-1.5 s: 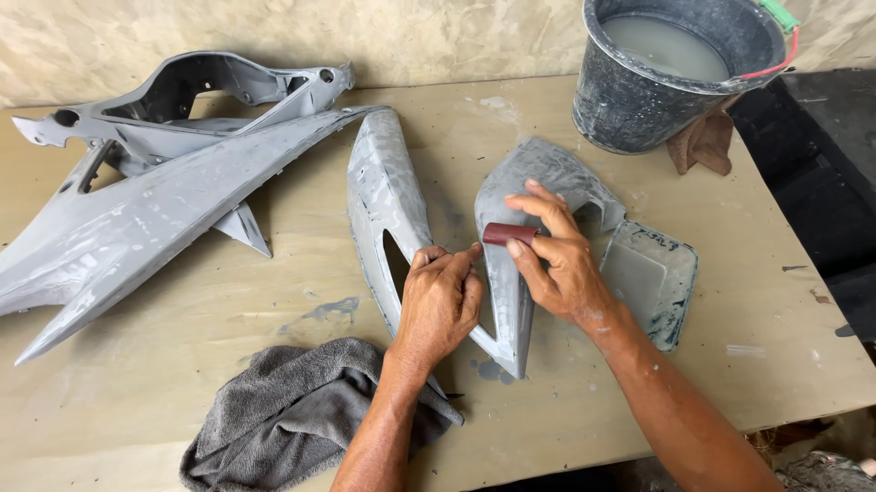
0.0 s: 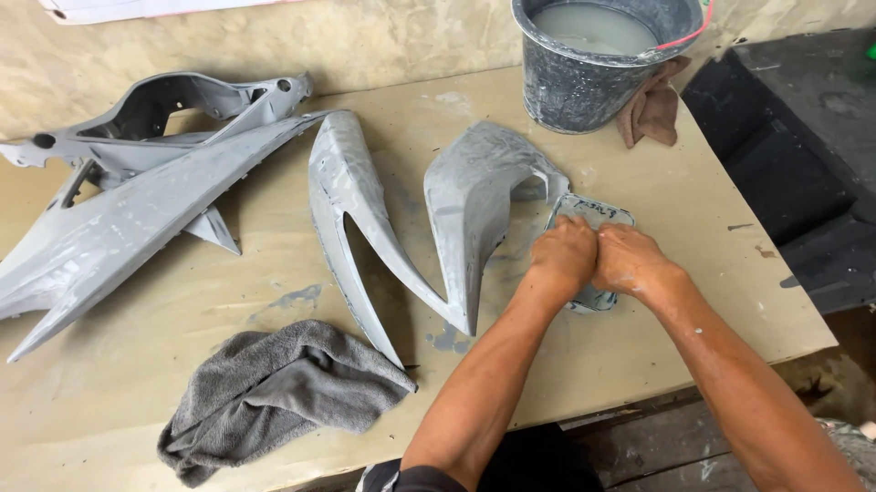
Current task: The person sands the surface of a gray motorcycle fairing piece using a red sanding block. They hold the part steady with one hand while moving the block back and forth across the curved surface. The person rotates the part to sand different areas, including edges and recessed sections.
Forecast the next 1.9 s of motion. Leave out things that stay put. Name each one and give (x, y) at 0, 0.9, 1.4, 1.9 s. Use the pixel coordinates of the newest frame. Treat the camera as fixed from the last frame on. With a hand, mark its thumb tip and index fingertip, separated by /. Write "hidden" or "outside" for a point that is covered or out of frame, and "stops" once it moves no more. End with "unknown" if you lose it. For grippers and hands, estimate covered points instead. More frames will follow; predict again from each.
red sanding block: hidden (576, 207) (461, 199) (467, 222)
left hand: (577, 243)/(573, 238) (570, 239)/(564, 227) (418, 231)/(420, 198) (421, 240)/(430, 197)
right hand: (599, 265)/(600, 259) (586, 226)/(584, 224) (465, 213)/(475, 223) (469, 232)/(468, 229)

